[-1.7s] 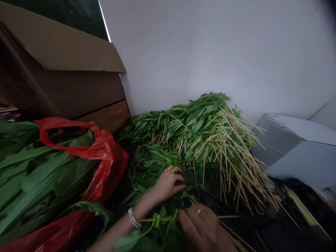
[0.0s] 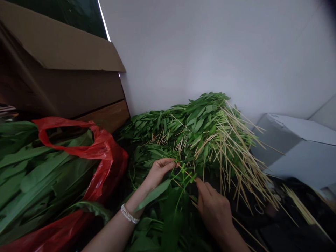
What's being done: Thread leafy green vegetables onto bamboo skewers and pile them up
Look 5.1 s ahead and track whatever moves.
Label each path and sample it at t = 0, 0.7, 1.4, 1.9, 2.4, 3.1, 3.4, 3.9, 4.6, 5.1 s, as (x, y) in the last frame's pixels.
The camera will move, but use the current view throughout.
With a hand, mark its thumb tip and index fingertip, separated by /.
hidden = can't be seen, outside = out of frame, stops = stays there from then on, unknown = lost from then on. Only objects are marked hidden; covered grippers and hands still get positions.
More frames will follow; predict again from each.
bamboo skewer with leafy greens: (190, 176) (189, 177) (190, 177) (220, 180) (204, 179) (191, 174) stops
green sprig with narrow leaf: (168, 182) (169, 183) (171, 183) (190, 191) (178, 185) (170, 181) stops
leafy green sprig: (175, 172) (176, 173) (178, 174) (193, 175) (183, 175) hidden hidden hidden hidden hidden
left hand: (175, 164)/(177, 162) (178, 165)/(178, 164) (182, 170)/(180, 168) (180, 176)/(180, 173) unknown
right hand: (203, 190)/(196, 180) (202, 190)/(195, 181) (203, 189)/(196, 180) (222, 186)/(216, 191) (212, 190)/(208, 183) (203, 188)/(197, 178) stops

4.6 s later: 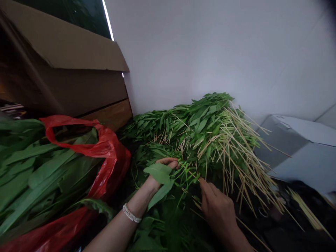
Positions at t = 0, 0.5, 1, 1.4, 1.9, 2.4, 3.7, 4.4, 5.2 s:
bamboo skewer with leafy greens: (193, 174) (192, 174) (193, 174) (193, 174) (192, 175) (192, 177) (203, 172) (232, 170) (193, 176)
green sprig with broad leaf: (161, 173) (161, 173) (161, 173) (161, 173) (161, 173) (162, 176) (169, 182) (201, 175) (164, 187)
thin green sprig: hidden hidden hidden hidden hidden hidden hidden (175, 191) (163, 168)
left hand: (178, 162)/(177, 160) (178, 162)/(177, 160) (178, 162)/(177, 160) (178, 163)/(177, 160) (178, 163)/(178, 161) (181, 165)/(178, 164) (183, 176)/(182, 171) (183, 195)/(184, 193) (176, 162)/(177, 160)
right hand: (206, 189)/(199, 179) (206, 189)/(199, 179) (206, 189)/(199, 179) (206, 190)/(199, 179) (206, 190)/(199, 180) (205, 191)/(198, 181) (215, 188)/(209, 177) (241, 183)/(236, 179) (207, 190)/(199, 181)

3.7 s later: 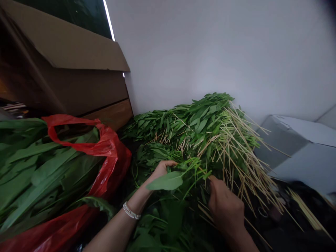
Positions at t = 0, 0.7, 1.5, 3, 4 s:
bamboo skewer with leafy greens: (202, 172) (231, 170) (193, 175) (191, 176) (190, 177)
green sprig with broad leaf: (169, 181) (201, 174) (164, 186) (164, 188) (165, 190)
thin green sprig: hidden (175, 190) (163, 167) (166, 168) (168, 170)
left hand: (183, 175)/(182, 171) (183, 194)/(183, 193) (176, 161)/(177, 160) (180, 163)/(180, 164) (182, 166)/(180, 168)
right hand: (215, 187)/(208, 177) (240, 182)/(235, 178) (207, 190)/(199, 181) (205, 190)/(197, 181) (204, 192)/(197, 182)

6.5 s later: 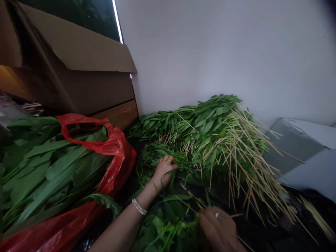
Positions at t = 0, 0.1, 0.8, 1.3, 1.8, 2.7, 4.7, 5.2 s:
bamboo skewer with leafy greens: (184, 225) (184, 225) (192, 181) (195, 178) (195, 177) (193, 177) (231, 105) (231, 105)
leafy green sprig: (172, 162) (172, 164) (171, 159) (176, 169) (176, 171) (176, 172) hidden hidden
left hand: (177, 169)/(179, 171) (176, 169)/(179, 170) (175, 159)/(177, 158) (180, 161)/(180, 160) (182, 165)/(181, 162) (185, 169)/(184, 165) (177, 168)/(179, 167) (178, 168)/(180, 166)
right hand: (201, 223)/(194, 217) (201, 224)/(194, 219) (206, 196)/(199, 189) (208, 193)/(202, 185) (207, 193)/(201, 184) (205, 190)/(198, 181) (254, 107)/(247, 103) unknown

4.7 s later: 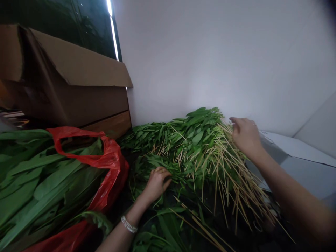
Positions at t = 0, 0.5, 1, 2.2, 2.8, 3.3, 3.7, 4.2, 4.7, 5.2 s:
bamboo skewer: hidden hidden hidden (206, 223) (219, 218) (219, 217) (220, 217) (219, 219) stops
green sprig with long leaf: hidden hidden hidden hidden hidden (170, 178) (177, 175) (179, 191) stops
left hand: (171, 179)/(173, 178) (172, 179)/(174, 177) (164, 183)/(178, 172) (170, 182)/(177, 170) (169, 177)/(174, 178) (172, 183)/(175, 185) (179, 176)/(178, 168) (182, 180)/(182, 176) stops

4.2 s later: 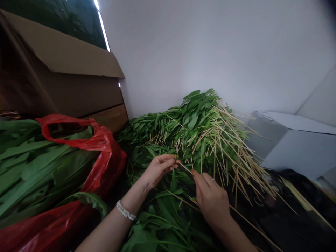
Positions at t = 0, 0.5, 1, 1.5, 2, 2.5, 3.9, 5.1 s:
green sprig with long leaf: (174, 172) (173, 171) (172, 172) (172, 171) (175, 176) (193, 197) (173, 192) (175, 188)
left hand: (176, 160)/(177, 158) (176, 161)/(176, 158) (177, 163)/(176, 159) (175, 161)/(174, 159) (181, 167)/(179, 165) (165, 151)/(167, 152) (176, 160)/(179, 158) (177, 160)/(178, 159)

